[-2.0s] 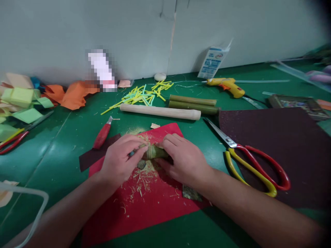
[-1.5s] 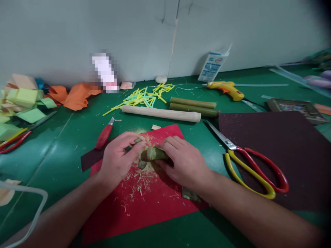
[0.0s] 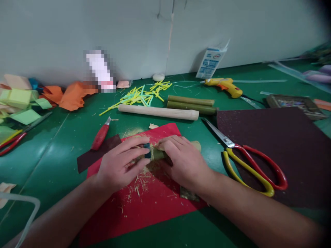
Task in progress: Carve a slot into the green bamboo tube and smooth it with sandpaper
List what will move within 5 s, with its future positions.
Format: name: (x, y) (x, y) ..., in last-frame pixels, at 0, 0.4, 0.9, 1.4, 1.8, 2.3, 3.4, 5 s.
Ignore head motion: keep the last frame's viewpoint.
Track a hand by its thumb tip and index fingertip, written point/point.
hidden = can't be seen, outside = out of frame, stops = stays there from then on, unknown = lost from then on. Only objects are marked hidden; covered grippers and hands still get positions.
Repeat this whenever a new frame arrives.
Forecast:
short green bamboo tube: (175, 150) (174, 152) (168, 153) (168, 153) (167, 155) (166, 155) (159, 157) (154, 153)
small folded sandpaper piece: (147, 151) (147, 152) (145, 146) (143, 143) (147, 151) (145, 147) (151, 144) (141, 138)
left hand: (146, 158)/(151, 151) (148, 159)/(150, 151) (140, 146)/(143, 148) (139, 146)/(140, 144) (144, 153)/(147, 153) (141, 150)/(144, 150) (147, 151)/(152, 148) (145, 153)/(149, 149)
right hand: (165, 157)/(159, 153) (162, 157)/(158, 153) (157, 161)/(153, 151) (158, 161)/(153, 150) (157, 161)/(154, 152) (162, 162)/(158, 150) (163, 165)/(167, 161) (159, 164)/(166, 160)

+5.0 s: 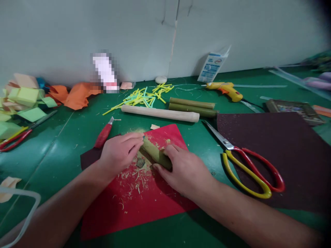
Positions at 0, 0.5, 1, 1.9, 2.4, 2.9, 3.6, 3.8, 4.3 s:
left hand: (147, 152)/(151, 149) (147, 152)/(151, 149) (152, 158)/(155, 158) (145, 149)/(148, 147) (146, 151)/(150, 149) (145, 152)/(149, 150) (147, 154)/(151, 153) (147, 155)/(151, 154) (145, 152)/(149, 151)

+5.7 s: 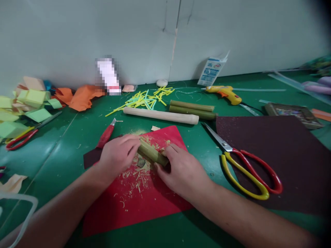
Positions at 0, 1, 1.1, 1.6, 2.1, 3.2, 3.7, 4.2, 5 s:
short green bamboo tube: (152, 153) (152, 152) (152, 151) (152, 152) (153, 150) (153, 148) (154, 149) (153, 148) (152, 145)
left hand: (143, 150)/(146, 149) (145, 152)/(149, 150) (146, 154)/(150, 151) (146, 152)/(149, 150) (147, 150)/(150, 149) (150, 152)/(153, 151) (146, 147)/(149, 146) (145, 146)/(148, 143) unknown

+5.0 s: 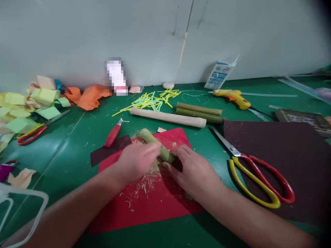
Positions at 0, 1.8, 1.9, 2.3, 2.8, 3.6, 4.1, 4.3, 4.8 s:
short green bamboo tube: (158, 146) (158, 147) (157, 147) (159, 148) (158, 148) (157, 148) (165, 158) (172, 158) (177, 158)
small folded sandpaper piece: hidden hidden hidden (155, 142) (155, 142) (154, 144) (151, 143) (151, 143) (157, 150)
right hand: (169, 162)/(174, 162) (169, 164)/(173, 161) (169, 164)/(173, 162) (169, 164)/(173, 162) (169, 165)/(173, 162) (178, 157)/(159, 152) (162, 168)/(152, 165) (162, 169)/(158, 160) (172, 164)/(170, 157)

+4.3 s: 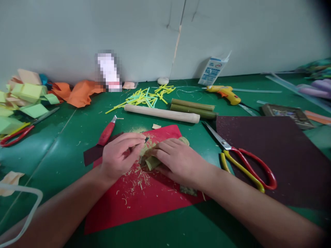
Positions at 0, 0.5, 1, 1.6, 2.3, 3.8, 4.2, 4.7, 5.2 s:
small folded sandpaper piece: (146, 139) (152, 147) (152, 149) (155, 152) (158, 152) (150, 152) (156, 150) (152, 154) (154, 150)
left hand: (141, 144)/(146, 143) (149, 152)/(152, 149) (148, 155)/(154, 151) (154, 157)/(158, 156) (156, 156)/(157, 157) (154, 155)/(155, 157) (154, 154)/(154, 158) (154, 155)/(156, 158) (151, 153)/(152, 155)
right hand: (158, 164)/(153, 156) (167, 159)/(165, 152) (169, 158)/(166, 151) (167, 159)/(167, 152) (166, 159)/(168, 154) stops

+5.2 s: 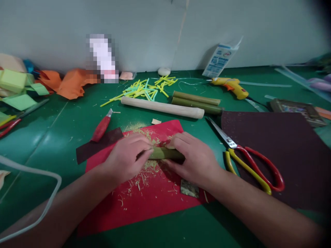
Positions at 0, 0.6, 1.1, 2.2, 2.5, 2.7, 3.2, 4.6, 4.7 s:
short green bamboo tube: (169, 154) (174, 140) (167, 146) (164, 151) (165, 149) (164, 148) (165, 146) stops
small folded sandpaper piece: (153, 147) (140, 137) (143, 142) (151, 145) (146, 144) (145, 145) (144, 145) (143, 146) (152, 146)
left hand: (149, 150)/(150, 153) (136, 141)/(140, 138) (142, 146)/(145, 142) (149, 150)/(144, 156) (146, 149)/(144, 153) (145, 149)/(146, 149) (139, 150)/(147, 148) (144, 149)/(150, 149) (147, 149)/(151, 150)
right hand: (165, 158)/(168, 151) (169, 143)/(174, 140) (163, 152)/(162, 144) (163, 156)/(162, 149) (163, 155)/(160, 146) (163, 152)/(158, 142) (163, 149)/(161, 144) stops

